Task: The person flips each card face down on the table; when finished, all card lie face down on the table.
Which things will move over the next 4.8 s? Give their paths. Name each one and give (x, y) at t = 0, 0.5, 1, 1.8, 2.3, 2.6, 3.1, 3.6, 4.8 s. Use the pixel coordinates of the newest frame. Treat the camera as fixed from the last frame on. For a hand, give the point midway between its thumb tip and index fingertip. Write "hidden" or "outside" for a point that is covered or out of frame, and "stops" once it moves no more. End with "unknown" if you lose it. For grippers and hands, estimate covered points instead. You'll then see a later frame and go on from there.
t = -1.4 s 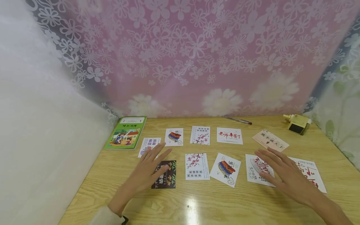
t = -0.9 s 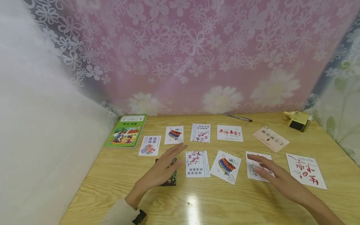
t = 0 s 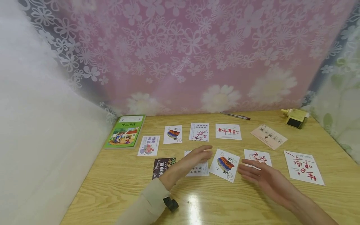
white card with cake drawing: (224, 165) (224, 165) (225, 165) (224, 163) (227, 159) (227, 157) (227, 154) (225, 156) (225, 158)
left hand: (216, 149) (216, 149) (217, 150) (220, 157) (219, 153) (220, 153) (219, 151) (216, 151) (215, 153)
right hand: (252, 160) (251, 160) (251, 161) (246, 161) (241, 158) (241, 157) (240, 152) stops

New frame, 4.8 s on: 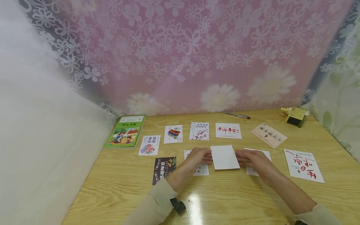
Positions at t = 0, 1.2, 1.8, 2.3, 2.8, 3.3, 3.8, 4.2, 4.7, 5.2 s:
white card with plum blossoms: (196, 162) (196, 162) (196, 162) (196, 161) (195, 163) (193, 160) (194, 159) (192, 156) stops
left hand: (215, 152) (201, 148) (185, 151) (183, 153) (189, 156) (187, 154) (188, 154) (186, 154) stops
right hand: (240, 151) (231, 151) (216, 149) (212, 152) (211, 152) (209, 153) (209, 156) stops

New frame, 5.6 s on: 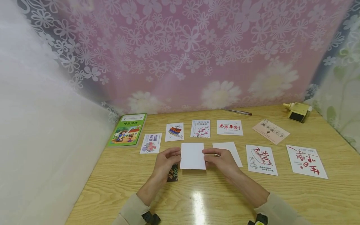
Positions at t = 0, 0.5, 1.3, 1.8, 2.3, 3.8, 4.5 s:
left hand: (184, 152) (185, 153) (186, 153) (185, 154) (185, 153) (155, 159) (157, 161)
right hand: (208, 155) (209, 153) (208, 152) (208, 152) (206, 149) (181, 155) (178, 158)

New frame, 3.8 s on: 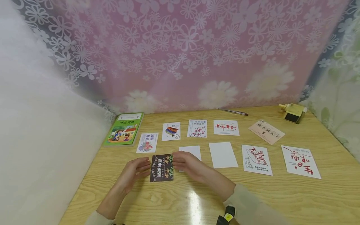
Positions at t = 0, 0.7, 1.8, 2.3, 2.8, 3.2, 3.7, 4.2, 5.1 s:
dark floral card: (162, 167) (161, 168) (159, 160) (159, 165) (158, 162) (158, 161) (158, 163) (158, 165) (160, 166)
right hand: (177, 155) (174, 158) (173, 157) (172, 158) (172, 156) (172, 160) stops

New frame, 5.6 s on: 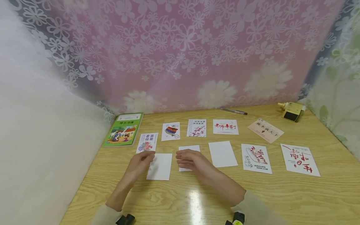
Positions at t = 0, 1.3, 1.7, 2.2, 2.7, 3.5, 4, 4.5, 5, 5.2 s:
white card with red Happy Birthday script: (256, 158) (256, 158) (256, 158) (257, 158) (257, 158) (259, 153) (264, 154) (266, 155) (264, 154) (259, 153)
left hand: (159, 153) (228, 142) (244, 143) (249, 145) (246, 145) (254, 151) (253, 150) (253, 149) (251, 146) (249, 144)
right hand: (183, 155) (257, 149) (279, 153) (280, 154) (280, 155) (279, 156) (281, 158) (280, 157) (278, 156) (275, 156)

